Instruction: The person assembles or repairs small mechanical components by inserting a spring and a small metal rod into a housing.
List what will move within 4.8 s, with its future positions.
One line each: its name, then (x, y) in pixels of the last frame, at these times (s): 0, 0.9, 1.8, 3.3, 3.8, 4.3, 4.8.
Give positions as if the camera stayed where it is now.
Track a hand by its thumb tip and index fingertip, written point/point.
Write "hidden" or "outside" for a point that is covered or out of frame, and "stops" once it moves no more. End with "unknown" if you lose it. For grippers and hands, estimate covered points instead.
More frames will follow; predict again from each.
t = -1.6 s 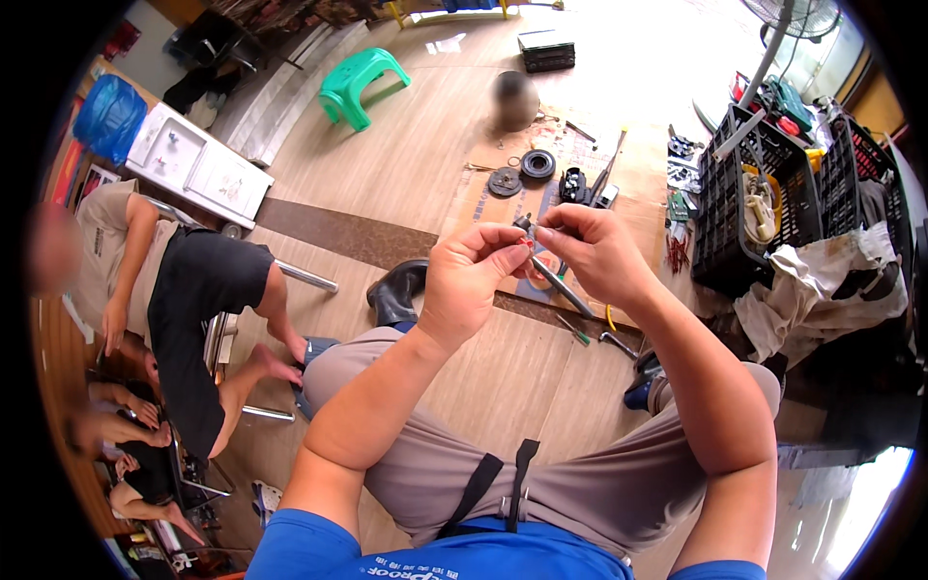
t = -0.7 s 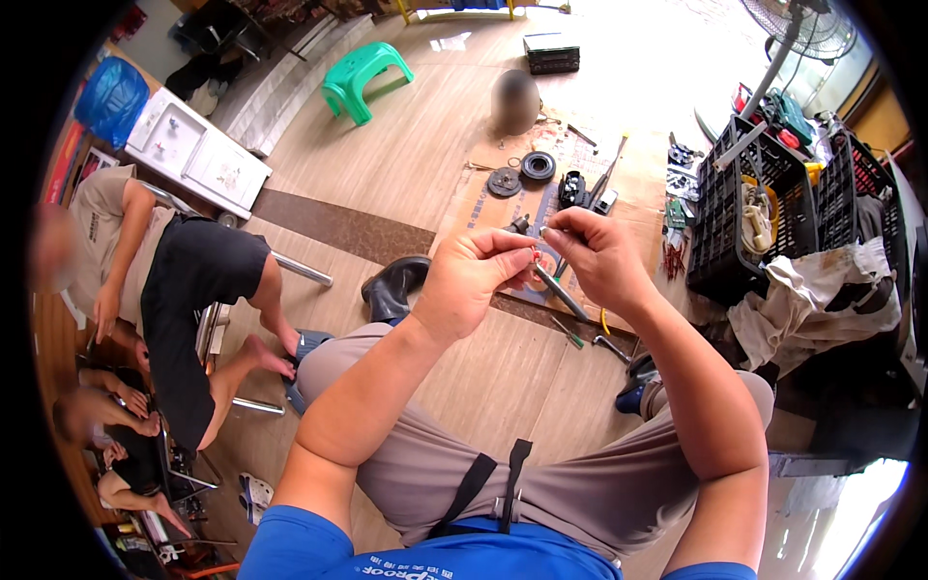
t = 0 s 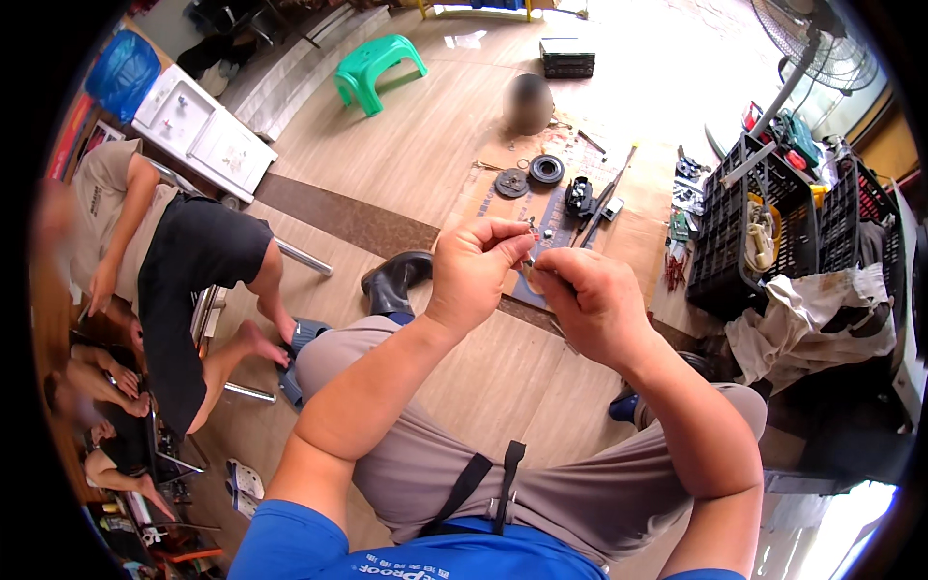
small red and metal component: (532, 235) (516, 222) (528, 236) (538, 252) (523, 241) (545, 256) (549, 264)
left hand: (527, 238)/(530, 230) (503, 225)/(513, 218) (518, 233)/(521, 225) (527, 253)/(536, 250) (516, 236)/(519, 232) (538, 260)/(544, 253) (542, 262)/(546, 255)
right hand: (542, 275)/(545, 275) (564, 257)/(564, 268) (535, 316)/(540, 318) (542, 238)/(541, 257) (527, 265)/(540, 270) (552, 235)/(558, 245) (560, 232)/(562, 241)

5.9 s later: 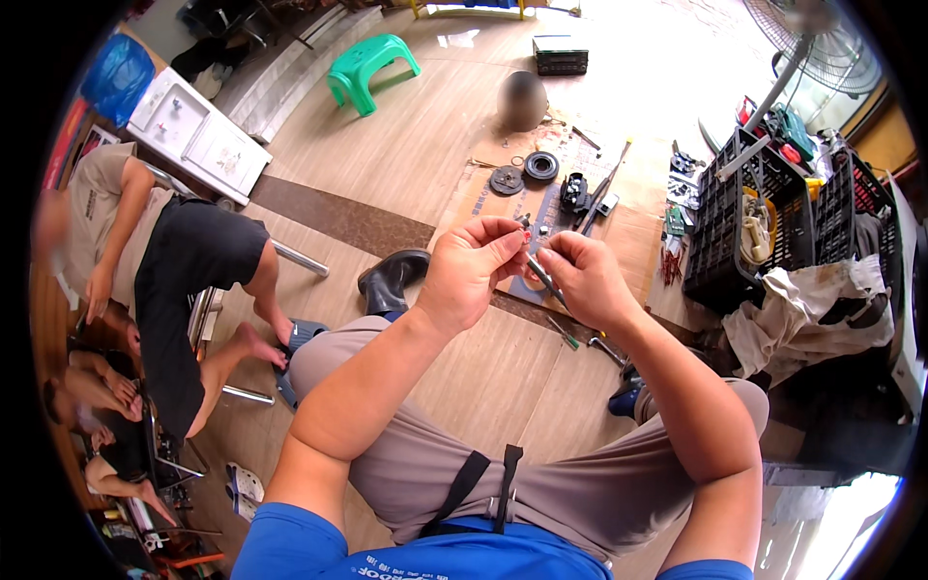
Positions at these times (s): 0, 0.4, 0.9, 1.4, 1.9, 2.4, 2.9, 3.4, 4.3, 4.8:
small red and metal component: (526, 236) (526, 238) (563, 280) (533, 247) (547, 262) (547, 263) (547, 265) (547, 263) (541, 253) (540, 256)
left hand: (514, 235)/(521, 231) (520, 237)/(523, 232) (551, 280)/(558, 274) (519, 243)/(527, 238) (536, 263)/(543, 252) (539, 265)/(546, 257) (539, 266)/(546, 259) (535, 261)/(545, 254) (524, 249)/(541, 245) (522, 248)/(538, 247)
right hand: (540, 253)/(542, 263) (528, 276)/(535, 272) (558, 214)/(563, 223) (564, 233)/(562, 244) (557, 262)/(534, 237) (561, 258)/(564, 252) (557, 253)/(562, 248) (559, 250)/(563, 246) (554, 251)/(559, 249) (551, 256)/(556, 263)

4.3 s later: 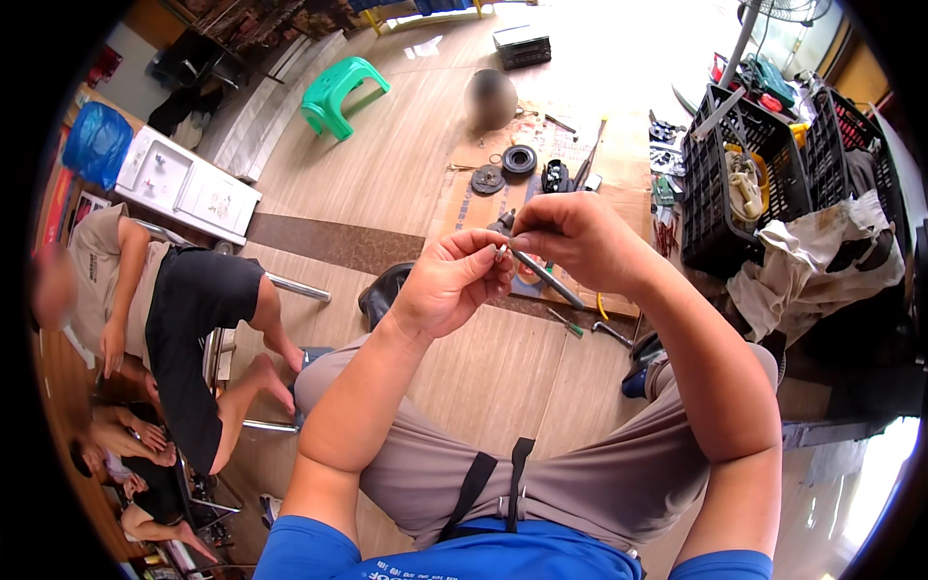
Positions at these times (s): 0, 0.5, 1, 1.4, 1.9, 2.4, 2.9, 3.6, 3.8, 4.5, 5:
small red and metal component: (503, 248) (503, 251) (497, 243) (499, 240) (499, 245) (516, 257) (529, 267) (472, 224) (472, 222) (488, 237) (494, 242)
left hand: (486, 247)/(503, 240) (484, 246)/(501, 242) (483, 238)/(496, 232) (483, 240)/(495, 236) (487, 242)/(498, 240) (509, 258)/(516, 250) (516, 268)/(524, 259) (456, 227)/(469, 225) (454, 227)/(467, 223) (475, 232)/(483, 230) (486, 239)/(491, 235)
right hand: (514, 244)/(521, 240) (514, 249)/(522, 255) (506, 266)/(517, 267) (518, 260)/(530, 264) (515, 269)/(520, 270) (520, 252)/(528, 251) (531, 233)/(539, 233) (516, 248)/(516, 258) (547, 230)/(541, 218) (503, 254)/(509, 256) (503, 259)/(517, 265)

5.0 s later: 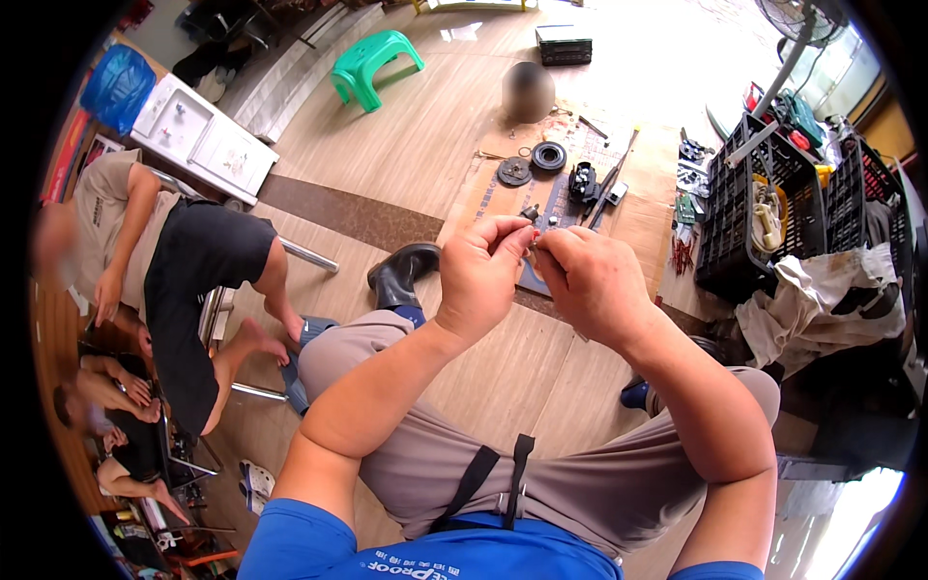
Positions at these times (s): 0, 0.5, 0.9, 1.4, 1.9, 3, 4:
small red and metal component: (535, 235) (537, 237) (542, 241) (544, 246) (507, 210) (525, 229) (556, 254)
left hand: (527, 231)/(531, 227) (530, 229)/(535, 228) (539, 243)/(543, 236) (535, 242)/(544, 239) (493, 210)/(505, 210) (518, 226)/(525, 224) (544, 252)/(548, 244)
right hand: (544, 254)/(555, 261) (551, 249)/(563, 259) (553, 246)/(567, 253) (562, 231)/(567, 238) (555, 262)/(556, 265) (540, 251)/(547, 254) (562, 225)/(571, 231)

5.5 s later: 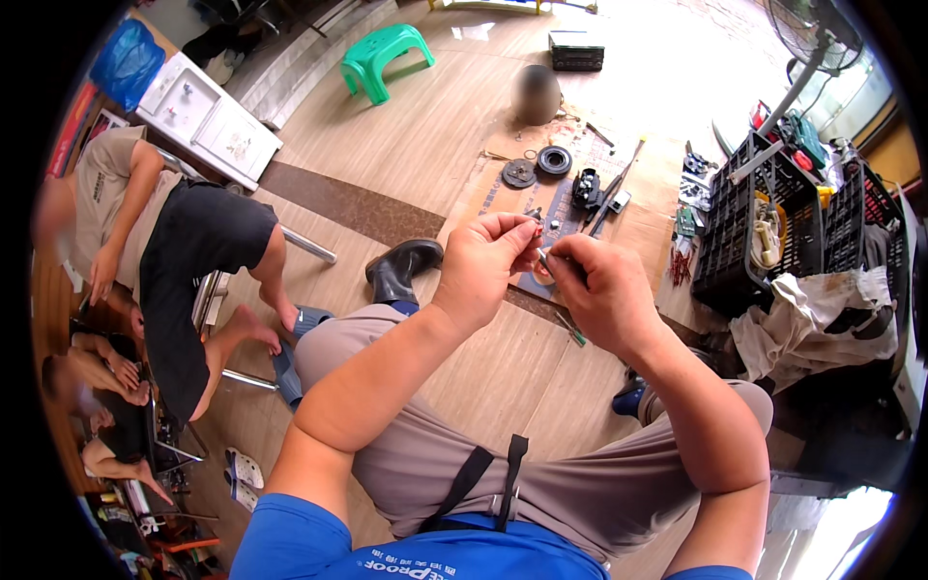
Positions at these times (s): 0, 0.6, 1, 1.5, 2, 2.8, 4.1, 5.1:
small red and metal component: (538, 229) (566, 258) (554, 240) (528, 220) (538, 232) (546, 234) (544, 242) (530, 227)
left hand: (529, 224)/(537, 226) (552, 254)/(558, 250) (542, 238)/(552, 239) (519, 215)/(528, 218) (530, 224)/(536, 227) (541, 232)/(544, 232) (539, 241)/(537, 233) (519, 224)/(529, 228)
right hand: (555, 263)/(559, 265) (571, 241)/(576, 241) (577, 233)/(581, 243) (593, 232)/(592, 209) (547, 245)/(542, 246) (556, 248)/(562, 250) (567, 255)/(572, 258) (556, 259)/(561, 264)

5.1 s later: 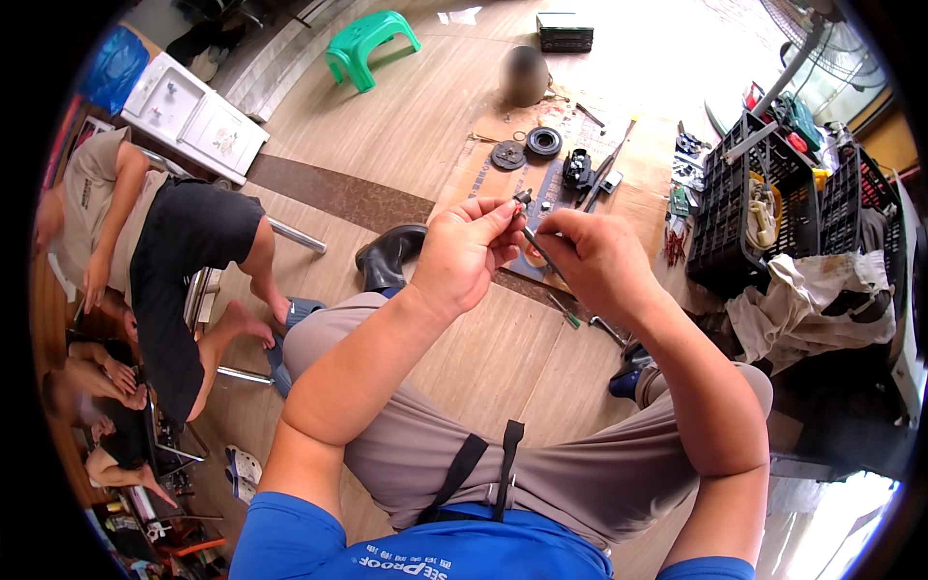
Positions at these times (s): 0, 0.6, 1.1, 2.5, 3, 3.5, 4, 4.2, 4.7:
small red and metal component: (518, 207) (533, 221) (537, 225) (513, 200) (521, 216) (522, 215) (548, 241) (546, 238) (516, 205)
left hand: (506, 204)/(516, 208) (525, 213)/(530, 217) (531, 216)/(535, 219) (497, 196)/(505, 199) (507, 207)/(515, 209) (513, 206)/(518, 209) (538, 234)/(544, 233) (539, 231)/(546, 234) (507, 198)/(515, 201)
right hand: (545, 240)/(551, 244) (551, 240)/(559, 244) (548, 240)/(559, 246) (582, 211)/(575, 201) (534, 224)/(527, 227) (532, 237)/(532, 234) (556, 214)/(557, 215) (553, 219)/(554, 230) (532, 248)/(534, 244)

